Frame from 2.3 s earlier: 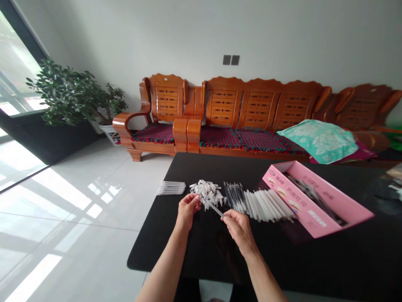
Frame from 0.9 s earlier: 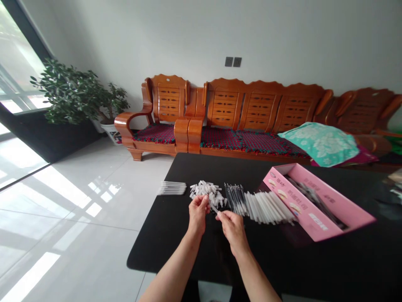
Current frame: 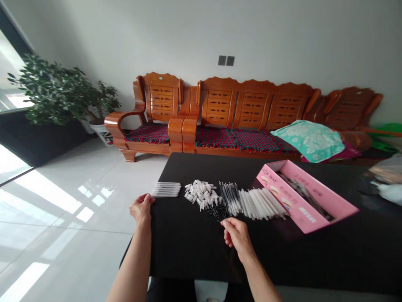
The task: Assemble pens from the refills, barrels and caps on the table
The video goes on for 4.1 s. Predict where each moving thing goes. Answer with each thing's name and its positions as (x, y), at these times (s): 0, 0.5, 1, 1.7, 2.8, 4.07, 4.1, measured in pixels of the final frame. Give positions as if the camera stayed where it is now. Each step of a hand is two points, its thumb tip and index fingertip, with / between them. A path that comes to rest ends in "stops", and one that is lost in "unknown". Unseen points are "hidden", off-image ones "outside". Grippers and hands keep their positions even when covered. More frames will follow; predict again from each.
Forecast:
translucent white pen barrel: hidden hidden (249, 206) (249, 202) (247, 205) (246, 197) (246, 196)
left hand: (150, 194)/(149, 194) (151, 196)/(149, 194) (151, 196)/(149, 195) (148, 196)/(146, 194) (228, 194)/(222, 193) unknown
right hand: (223, 220)/(222, 226) (251, 211)/(250, 212) (249, 211)/(252, 211) (248, 207)/(249, 211) (246, 212)/(246, 214) (242, 202)/(241, 201) (241, 201)/(239, 200)

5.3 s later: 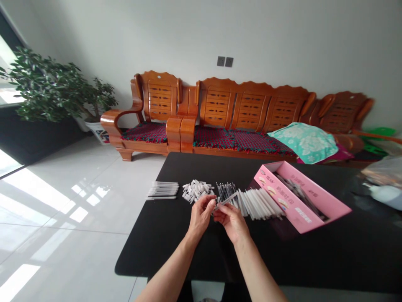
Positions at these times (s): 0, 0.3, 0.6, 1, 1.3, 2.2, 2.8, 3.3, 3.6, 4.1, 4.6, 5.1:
translucent white pen barrel: (227, 200) (228, 202) (247, 205) (246, 207) (243, 207) (229, 202) stops
left hand: (214, 200)/(217, 199) (207, 196)/(212, 194) (205, 207)/(207, 206) (208, 215)/(209, 213) (207, 215)/(210, 212) (214, 207)/(213, 207) (217, 207)/(215, 208) (212, 201)/(215, 213) (218, 208)/(214, 207) (216, 206)/(213, 207) (214, 203)/(214, 212) (215, 205)/(213, 214)
right hand: (219, 205)/(219, 205) (222, 206)/(221, 205) (242, 205)/(242, 205) (240, 208)/(240, 209) (237, 208)/(237, 208) (221, 204)/(223, 204) (221, 204)/(222, 205) stops

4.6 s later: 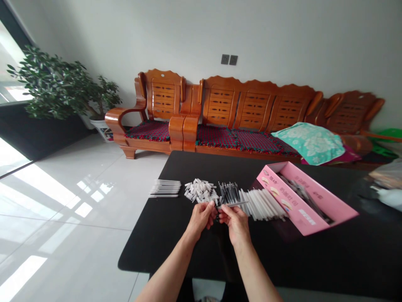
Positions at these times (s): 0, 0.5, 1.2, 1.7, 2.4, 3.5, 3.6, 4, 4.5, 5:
translucent white pen barrel: (234, 205) (234, 204) (241, 204) (232, 202) (216, 211) (212, 211) (212, 211) (212, 208) (170, 197) (162, 200)
white pen cap: hidden hidden hidden (197, 199) (197, 196) (204, 202) (204, 202) (206, 201) (159, 194) hidden
left hand: (217, 202)/(216, 212) (217, 204)/(215, 213) (198, 199)/(198, 199) (201, 200)/(200, 199) (199, 195)/(199, 191) (204, 194)/(203, 200) (205, 194)/(203, 201) (206, 194)/(204, 201) (156, 189)/(154, 191) (152, 196)/(149, 194)
right hand: (222, 205)/(224, 207) (222, 204)/(224, 206) (231, 206)/(232, 209) (229, 208)/(229, 211) (217, 215)/(217, 221) (213, 214)/(213, 222) (213, 214)/(213, 222) (215, 210)/(215, 219) (224, 213)/(222, 218) (228, 217)/(226, 222)

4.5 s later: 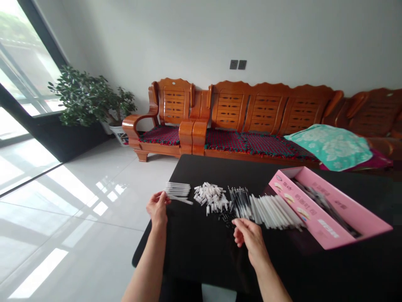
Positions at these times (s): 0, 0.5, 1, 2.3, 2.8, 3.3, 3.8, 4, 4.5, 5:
translucent white pen barrel: hidden hidden hidden hidden (260, 211) (264, 218) (261, 195) (258, 190) (253, 188) (256, 187)
left hand: (167, 191)/(165, 192) (163, 198)/(161, 195) (177, 198)/(176, 191) (176, 197)/(177, 191) (176, 197)/(178, 191) (177, 197)/(178, 191) (217, 194)/(219, 194) (236, 197)/(235, 195) (233, 202)/(232, 202) (226, 192)/(226, 193)
right hand: (234, 218)/(232, 223) (239, 223)/(237, 228) (263, 216)/(262, 217) (258, 210)/(256, 210) (264, 217)/(262, 222) (266, 219)/(265, 224) (256, 198)/(256, 201) (254, 192)/(254, 194) (249, 189)/(249, 190) (251, 188)/(252, 188)

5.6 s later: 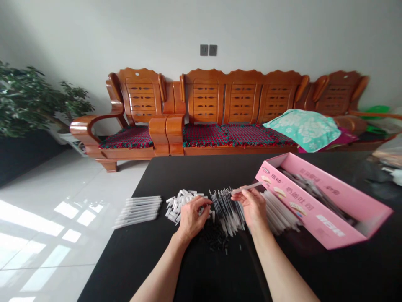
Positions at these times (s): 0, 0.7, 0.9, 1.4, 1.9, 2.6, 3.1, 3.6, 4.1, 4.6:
translucent white pen barrel: (247, 188) (245, 190) (244, 190) (227, 196) (234, 194) (232, 195) (232, 196) (233, 195) (228, 198) (229, 199)
thin black ink refill: (217, 200) (215, 200) (215, 201) (211, 209) hidden hidden hidden hidden hidden hidden
small black pen tip: hidden hidden hidden hidden hidden hidden hidden (216, 216) (208, 202) (210, 204)
left hand: (208, 207)/(212, 205) (205, 206)/(210, 205) (206, 208)/(211, 206) (212, 210)/(215, 199) (196, 201)/(199, 201) (208, 213)/(207, 213) (217, 228)/(218, 226) (216, 219)/(216, 220) (207, 203)/(207, 200) (210, 205)/(208, 204)
right hand: (242, 190)/(242, 188) (240, 192)/(240, 190) (239, 192)/(239, 191) (224, 200)/(223, 200) (232, 198)/(230, 197) (229, 199)/(228, 198) (230, 199)/(229, 197) (230, 199)/(229, 197) (225, 201)/(224, 200) (225, 201)/(226, 199)

